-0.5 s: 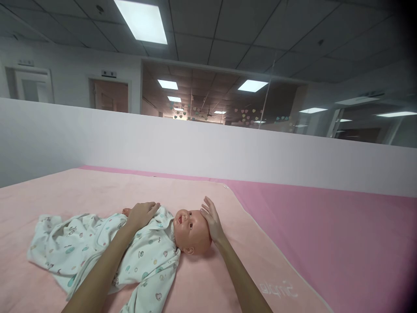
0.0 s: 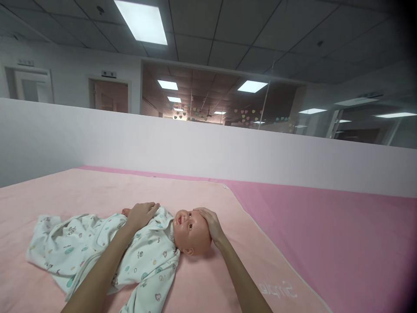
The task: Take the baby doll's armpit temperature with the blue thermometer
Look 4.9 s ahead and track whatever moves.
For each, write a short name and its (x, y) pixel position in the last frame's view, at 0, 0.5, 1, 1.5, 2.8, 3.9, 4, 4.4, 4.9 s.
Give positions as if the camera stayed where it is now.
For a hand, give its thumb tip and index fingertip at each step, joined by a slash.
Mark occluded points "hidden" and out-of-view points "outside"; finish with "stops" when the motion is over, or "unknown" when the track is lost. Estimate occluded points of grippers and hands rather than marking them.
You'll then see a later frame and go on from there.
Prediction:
left hand: (159, 205)/(157, 213) (159, 204)/(156, 213) (159, 205)/(157, 213) (159, 205)/(156, 214) (154, 206)/(155, 198) (153, 201)/(155, 197) (153, 202)/(155, 197) (153, 202)/(155, 199) (155, 205)/(155, 204)
right hand: (200, 209)/(194, 211) (200, 209)/(195, 208) (201, 209)/(194, 211) (201, 209)/(194, 211) (174, 211)/(174, 215) (165, 208)/(162, 210) (165, 207)/(161, 210) (161, 204)/(157, 204) (204, 164)/(205, 162)

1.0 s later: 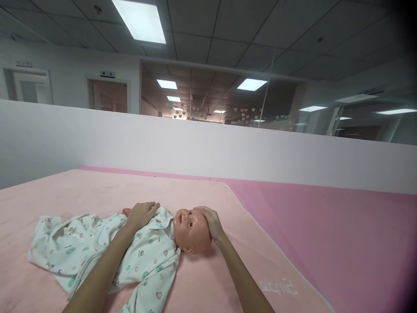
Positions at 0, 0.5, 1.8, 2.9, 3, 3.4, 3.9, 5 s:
blue-capped thermometer: hidden hidden hidden hidden hidden hidden (188, 166) (209, 282)
left hand: (159, 204)/(157, 213) (159, 204)/(157, 213) (154, 205)/(155, 198) (153, 201)/(155, 197) (153, 201)/(156, 197) (153, 202)/(155, 199) (155, 204)/(156, 203) (158, 211)/(160, 208)
right hand: (201, 208)/(194, 210) (201, 208)/(194, 210) (174, 210)/(175, 214) (165, 207)/(162, 209) (165, 207)/(162, 210) (161, 204)/(157, 204) (204, 163)/(205, 161) (228, 289)/(228, 289)

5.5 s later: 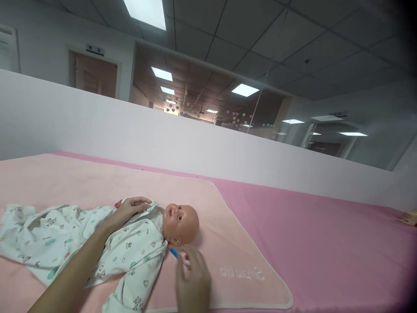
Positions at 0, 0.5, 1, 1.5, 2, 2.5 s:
white patterned doll onesie: (113, 245) (115, 241) (113, 242) (105, 250) (99, 257) (93, 264)
left hand: (151, 204)/(152, 202) (151, 207)/(153, 205) (149, 213)/(152, 212) (146, 224)/(153, 220) (148, 223)/(152, 216) (144, 224)/(149, 218)
right hand: (182, 252)/(178, 246) (150, 220)/(143, 211) (150, 218)/(143, 212) (149, 221)/(145, 218) (154, 228)/(151, 223) (152, 230)/(149, 224)

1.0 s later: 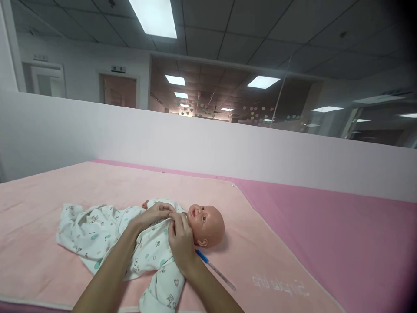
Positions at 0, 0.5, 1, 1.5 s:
white patterned doll onesie: (143, 242) (137, 249) (132, 256) (128, 261)
left hand: (173, 216)/(176, 215) (172, 226)/(178, 222) stops
right hand: (175, 220)/(168, 214) (174, 223)/(170, 221) (180, 231)/(176, 226) (178, 232)/(175, 226)

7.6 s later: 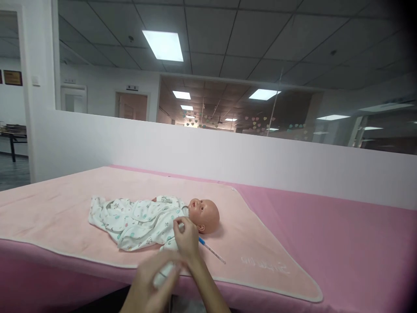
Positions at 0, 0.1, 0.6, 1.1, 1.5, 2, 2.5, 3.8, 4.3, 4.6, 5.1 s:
white patterned doll onesie: (149, 224) (144, 217) (145, 225) stops
right hand: (179, 222)/(176, 225) (172, 213)/(169, 212) (168, 210)/(165, 209) (171, 207)/(167, 207) (171, 208)/(168, 208) (171, 208)/(168, 208) (171, 207)/(168, 208) (171, 208)/(168, 208) (171, 207)/(168, 208) stops

